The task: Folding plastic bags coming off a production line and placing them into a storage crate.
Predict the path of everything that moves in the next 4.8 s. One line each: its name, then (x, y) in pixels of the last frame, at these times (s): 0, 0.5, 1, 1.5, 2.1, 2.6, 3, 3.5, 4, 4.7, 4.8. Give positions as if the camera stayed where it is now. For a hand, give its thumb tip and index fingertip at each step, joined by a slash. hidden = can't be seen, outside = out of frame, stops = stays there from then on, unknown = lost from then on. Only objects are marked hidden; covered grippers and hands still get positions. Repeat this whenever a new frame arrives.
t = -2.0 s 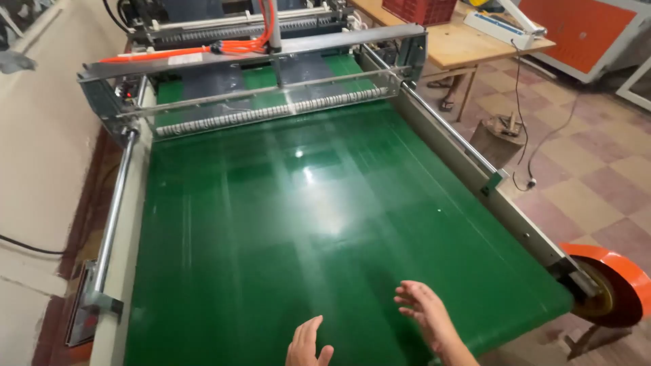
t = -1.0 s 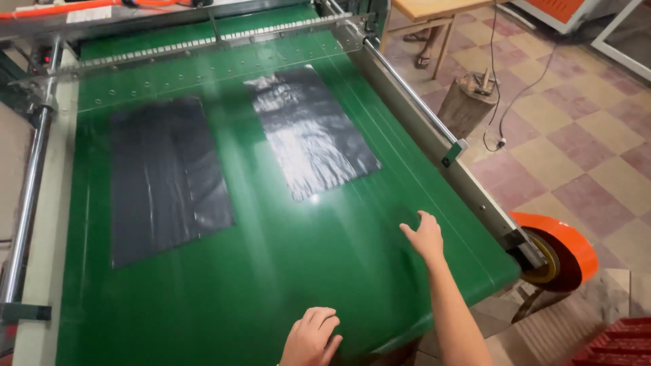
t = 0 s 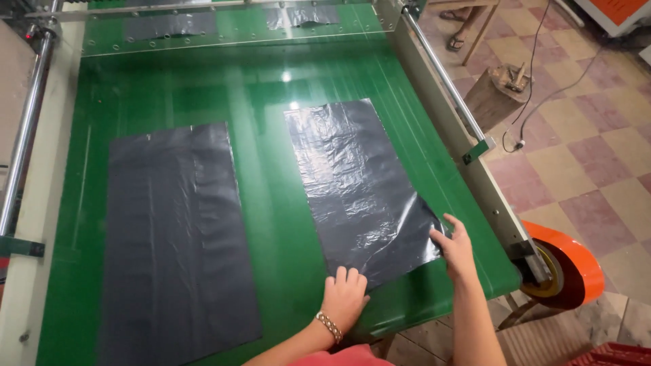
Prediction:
black plastic bag: (361, 193) (347, 241) (331, 227) (333, 224) (333, 236) (330, 248) (335, 251) (338, 251) (361, 258) (367, 251) (367, 251)
left hand: (367, 299)/(358, 287) (310, 269)/(304, 271) (287, 183)/(280, 182) (281, 182)/(276, 178) (257, 202)/(295, 209) (277, 243)/(260, 228) (331, 262)/(321, 231) (306, 289)/(303, 288) (341, 248)/(324, 251) (253, 364)/(232, 325) (250, 345)/(231, 321)
right hand: (431, 231)/(443, 214) (439, 238)/(412, 256) (365, 189)/(375, 192) (359, 183)/(366, 161) (366, 206)/(364, 201) (378, 270)/(376, 263) (318, 258)/(331, 224) (319, 298)/(313, 265) (376, 275)/(373, 275) (263, 319)/(260, 292) (257, 309)/(252, 284)

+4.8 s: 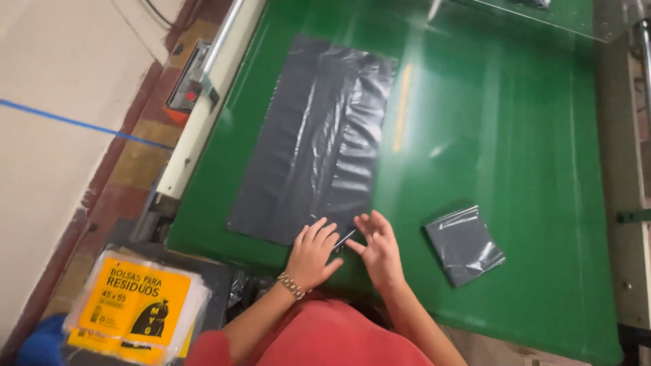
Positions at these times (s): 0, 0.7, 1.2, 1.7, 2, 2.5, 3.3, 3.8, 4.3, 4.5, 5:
black plastic bag: (317, 144) (322, 137) (324, 151) (336, 171) (335, 157) (338, 160) (330, 172) (341, 194) (351, 191) (358, 204) (447, 234)
left hand: (342, 261)/(338, 234) (298, 233)/(300, 225) (249, 223)/(255, 216) (284, 137)/(280, 131) (302, 86)/(296, 83) (330, 111)/(321, 111) (288, 179)/(289, 153) (328, 199)/(320, 204) (345, 173)/(334, 161) (364, 185)/(358, 179) (461, 217)/(451, 209)
right hand: (373, 236)/(372, 213) (341, 223)/(348, 200) (342, 240)/(347, 237) (396, 183)/(400, 189) (387, 115)/(390, 119) (377, 117)/(387, 110) (369, 196)/(361, 185) (320, 225)/(311, 219) (363, 206)/(360, 205) (376, 220)/(383, 215) (477, 256)/(518, 253)

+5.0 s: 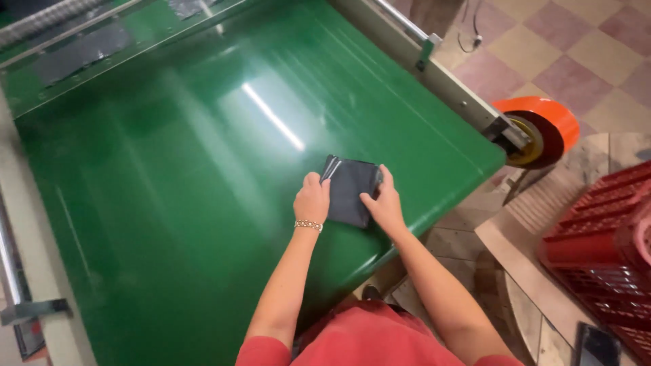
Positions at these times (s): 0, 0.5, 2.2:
black plastic bag: (350, 193) (350, 196) (593, 274)
black plastic bag: (349, 190) (349, 192) (598, 272)
left hand: (328, 181)/(318, 183) (337, 184)/(323, 181) (552, 273)/(550, 245)
right hand: (361, 196)/(381, 166) (362, 200)/(377, 153) (623, 293)/(614, 293)

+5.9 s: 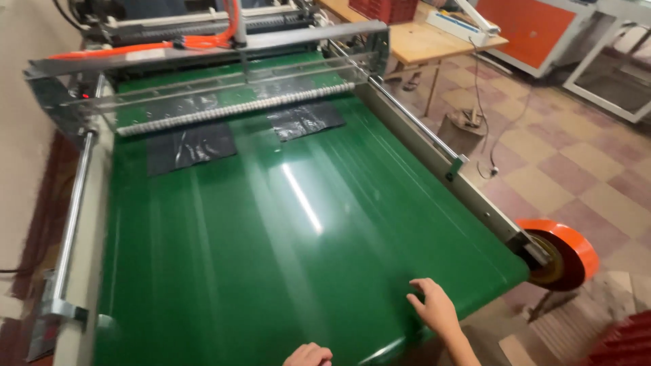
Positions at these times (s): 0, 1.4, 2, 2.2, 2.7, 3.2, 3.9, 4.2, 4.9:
black plastic bag: (299, 110) (361, 217) (363, 240) (353, 241) (352, 242) (352, 236) (360, 247) (359, 252) (373, 264)
left hand: (329, 360)/outside (405, 326)/(382, 287) (338, 273)/(337, 271) (313, 217)/(305, 216) (303, 209)/(295, 211) (312, 217)/(329, 224) (321, 252)/(304, 235) (364, 255)/(351, 234) (369, 266)/(368, 277)
right hand: (409, 296)/(411, 284) (435, 238)/(442, 237) (443, 261)/(421, 241) (389, 204)/(384, 203) (367, 196)/(370, 178) (366, 196)/(366, 189) (404, 254)/(401, 247) (344, 249)/(345, 227) (382, 300)/(362, 286)

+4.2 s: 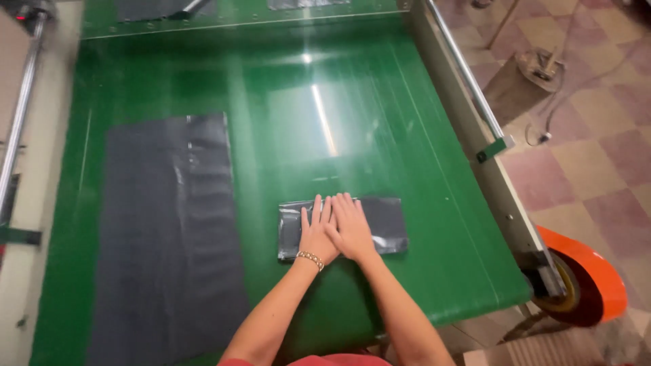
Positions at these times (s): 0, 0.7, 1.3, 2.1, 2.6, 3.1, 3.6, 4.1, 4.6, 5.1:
black plastic bag: (343, 228) (352, 249) (365, 243) stops
black plastic bag: (169, 239) (169, 239) (169, 239) (174, 235) (227, 254) (240, 218) (243, 221) (224, 249) (225, 249) (228, 258)
left hand: (346, 235)/(337, 206) (345, 252)/(341, 263) (317, 261)/(307, 253) (214, 324)/(210, 313) (139, 351)/(140, 341) (167, 174)/(163, 172) (170, 181)/(151, 172) (123, 210)/(165, 214) (143, 250)/(128, 233) (164, 308)/(163, 313)
right hand: (324, 223)/(331, 197) (351, 290)/(332, 271) (385, 278)/(388, 273) (225, 311)/(206, 312) (286, 308)/(291, 305) (264, 173)/(270, 161) (258, 173)/(270, 160) (257, 249)/(246, 247) (254, 281)/(240, 278) (212, 319)/(190, 294)

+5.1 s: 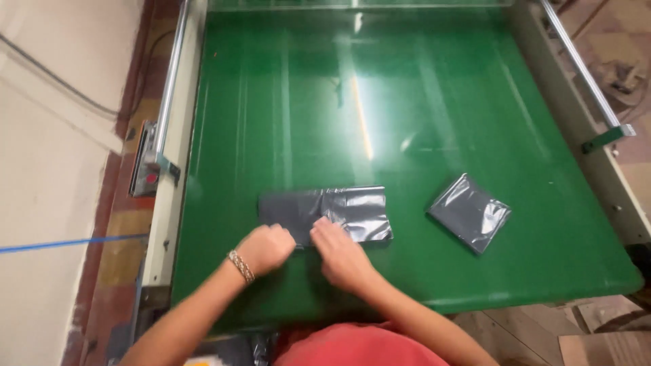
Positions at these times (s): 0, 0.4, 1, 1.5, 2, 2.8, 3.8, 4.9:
black plastic bag: (469, 212) (469, 212) (469, 212) (469, 212) (471, 216) (467, 211) outside outside
black plastic bag: (325, 216) (357, 225) (358, 231) (420, 238) (521, 267) (465, 210) outside outside
left hand: (287, 244)/(285, 249) (323, 198)/(327, 230) (350, 206)/(341, 206) (408, 206)/(405, 200) (449, 195)/(443, 191) (467, 196)/(444, 184) outside outside
right hand: (328, 260)/(314, 233) (353, 264)/(347, 264) (368, 239)/(366, 243) (433, 245)/(455, 221) (536, 271)/(539, 255) (487, 214)/(492, 206) outside outside

